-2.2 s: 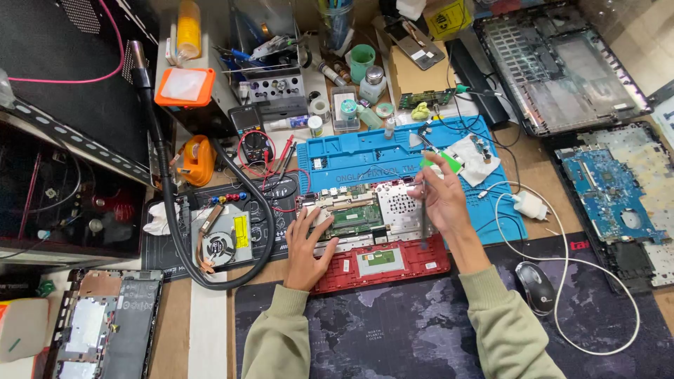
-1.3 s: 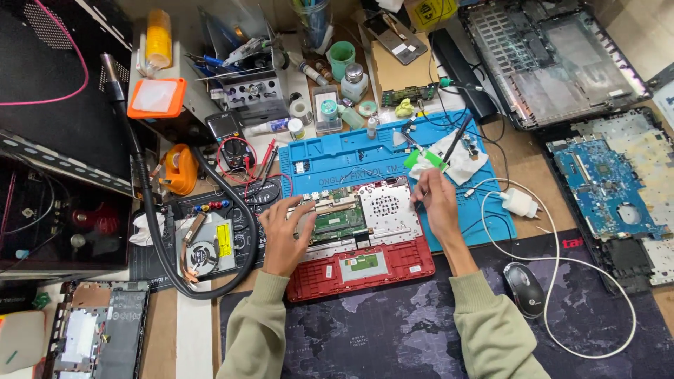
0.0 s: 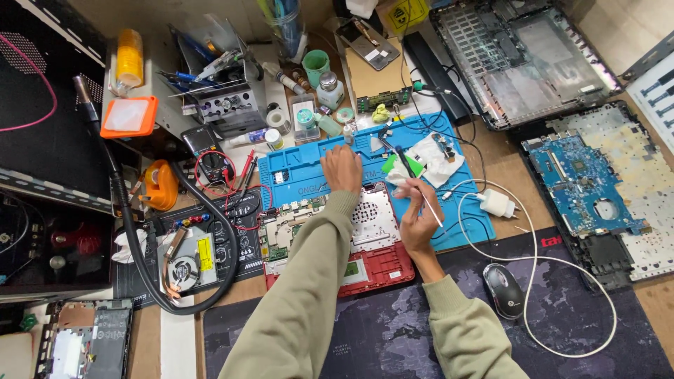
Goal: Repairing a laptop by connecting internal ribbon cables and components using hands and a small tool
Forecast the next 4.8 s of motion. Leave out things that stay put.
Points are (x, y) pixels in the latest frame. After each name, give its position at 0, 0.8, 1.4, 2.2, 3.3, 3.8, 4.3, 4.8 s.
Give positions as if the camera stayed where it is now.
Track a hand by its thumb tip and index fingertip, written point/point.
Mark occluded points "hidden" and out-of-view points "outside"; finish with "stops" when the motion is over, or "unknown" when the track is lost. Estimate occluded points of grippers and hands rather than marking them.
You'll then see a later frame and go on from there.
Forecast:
black precision screwdriver: (413, 177) (413, 185) (427, 188) (372, 175) (270, 207) (272, 208) (278, 204) (282, 207)
left hand: (356, 157)/(353, 161) (318, 157)/(319, 158) (249, 234)/(256, 233) (253, 245)/(258, 241) (244, 244)/(243, 236) (247, 243)/(245, 236) stops
right hand: (415, 188)/(406, 179) (422, 176)/(416, 164) (434, 186)/(417, 163) (364, 172)/(366, 163) (273, 203)/(277, 193) (274, 203)/(280, 194) (279, 200)/(284, 191) (284, 202)/(289, 195)

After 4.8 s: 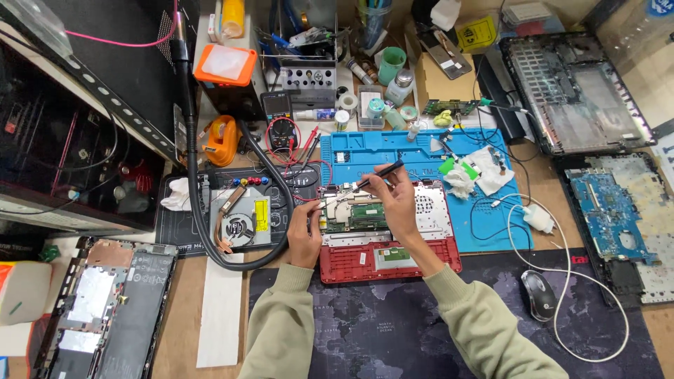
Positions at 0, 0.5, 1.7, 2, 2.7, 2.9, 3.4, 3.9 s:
black precision screwdriver: (369, 181) (386, 176) (361, 188) (354, 190) (354, 185) (353, 182) (361, 184) (385, 154)
left hand: (318, 210)/(321, 202) (336, 217)/(307, 189) (343, 220)/(342, 207) stops
right hand: (373, 177)/(376, 171) (391, 174)/(414, 151) (365, 190)/(371, 174) (347, 194)/(360, 179) (356, 181)/(360, 170) (354, 178)/(355, 168) (361, 177)/(363, 172) (378, 165)/(373, 168)

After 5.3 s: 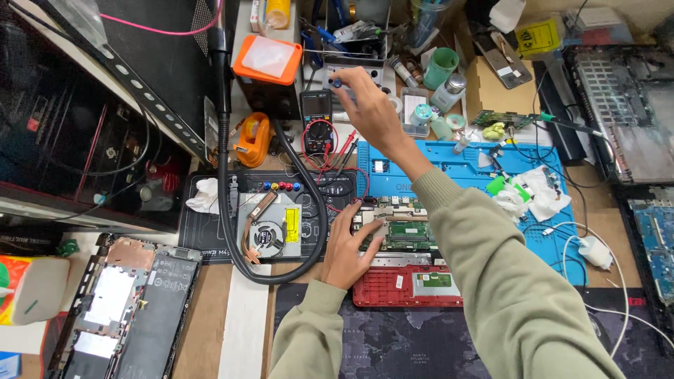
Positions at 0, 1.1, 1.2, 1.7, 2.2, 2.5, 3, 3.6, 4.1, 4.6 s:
metal tweezers: hidden hidden (375, 86) (420, 154) (552, 205) (588, 218) (588, 223) (603, 224) (599, 222) (514, 205)
crumpled white tissue: (511, 203) (511, 203) (511, 203) (511, 203) (511, 203) (511, 203) (537, 189) stops
small white ribbon cable: hidden hidden hidden hidden hidden hidden hidden hidden (502, 214) (443, 199)
left hand: (380, 237)/(381, 221) (383, 238)/(383, 223) (382, 237)/(383, 223) (383, 236)/(385, 222) (384, 236)/(387, 223) (386, 236)/(388, 219) (467, 204)/(475, 191) (506, 210)/(517, 206) (506, 204)/(506, 206) (441, 194)/(441, 208)
right hand: (336, 90)/(334, 77) (374, 113)/(366, 93) (379, 106)/(368, 88) (435, 145)/(436, 133) (544, 200)/(553, 198) (578, 216)/(593, 215) (578, 211)/(587, 218) (600, 222)/(605, 224) (595, 220)/(600, 220) (513, 205)/(511, 200)

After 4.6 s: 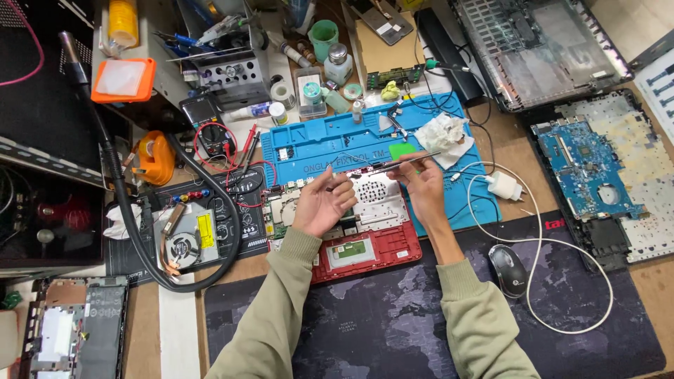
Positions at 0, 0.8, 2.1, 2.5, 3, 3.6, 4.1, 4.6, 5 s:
metal tweezers: (405, 162) (404, 163) (378, 179) (378, 180) (379, 182) (373, 211) (377, 213) (372, 219) (371, 221)
left hand: (330, 169)/(333, 182) (341, 180)/(351, 181) (337, 196)/(330, 203) (339, 195)/(335, 199) (338, 195)/(338, 182) (350, 253)/(345, 245) (349, 254)/(345, 246) (346, 252)/(337, 254) (346, 252)/(337, 254)
right hand: (403, 162)/(403, 158) (406, 162)/(406, 158) (378, 181)/(384, 173) (375, 183)/(382, 177) (373, 184)/(382, 178) (368, 212)/(373, 208) (370, 216)/(375, 211) (369, 221)/(373, 216) (369, 223)/(373, 217)

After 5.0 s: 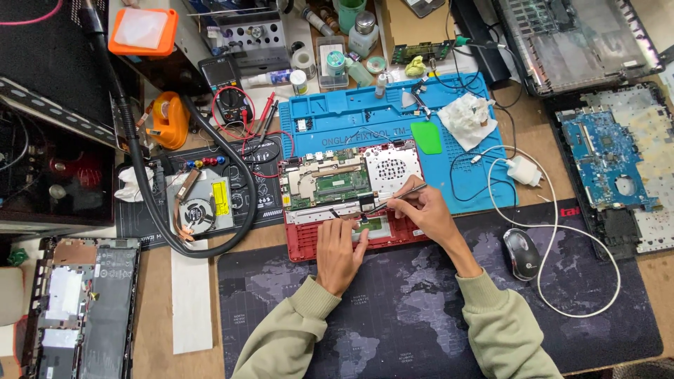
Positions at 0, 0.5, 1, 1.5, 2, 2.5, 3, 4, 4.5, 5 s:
metal tweezers: (392, 200) (393, 201) (396, 201) (394, 203) (394, 203) (393, 203) (395, 202) (394, 200) (429, 183) (431, 175)
left hand: (364, 230)/(355, 231) (365, 230)/(357, 228) (363, 229)/(360, 227) (352, 221)/(347, 208) (358, 217)/(364, 215) (360, 215)/(365, 215) (361, 213)/(365, 214) (360, 234)/(363, 224) stops
right hand: (390, 202)/(394, 196) (389, 203)/(392, 198) (390, 203)/(393, 198) (389, 204)/(392, 198) (389, 205)/(391, 200) (390, 207)/(392, 199) (390, 205)/(392, 200) (390, 200)/(393, 198) (422, 177)/(431, 179) (427, 187)/(434, 150)

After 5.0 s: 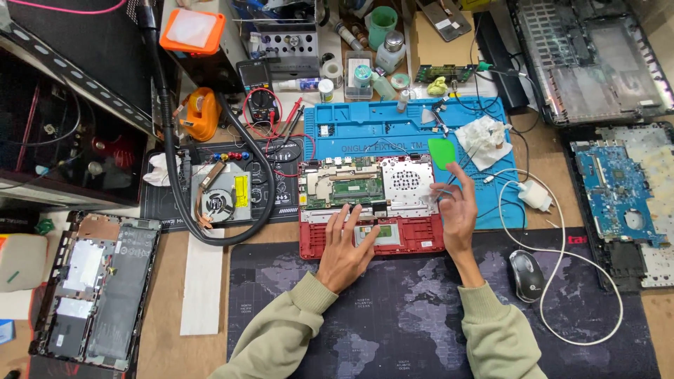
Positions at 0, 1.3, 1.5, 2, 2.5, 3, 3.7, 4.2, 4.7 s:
metal tweezers: (448, 187) (376, 207) (377, 205) (374, 206) (378, 206) (378, 209) (377, 211) (372, 212) (371, 212)
left hand: (371, 240)/(378, 228) (346, 207)/(351, 203) (346, 206)/(351, 202) (349, 207)/(354, 202) (351, 206)/(356, 201) (345, 202)/(348, 196) (353, 200)/(352, 195) (345, 207)/(346, 200) (350, 225)/(352, 208)
right hand: (444, 199)/(453, 165) (393, 211)/(384, 203) (392, 212)/(382, 209) (393, 208)/(378, 207) (396, 209)/(381, 206) (397, 212)/(386, 210) (396, 214)/(385, 212) (386, 218)/(379, 214) (383, 219)/(376, 214)

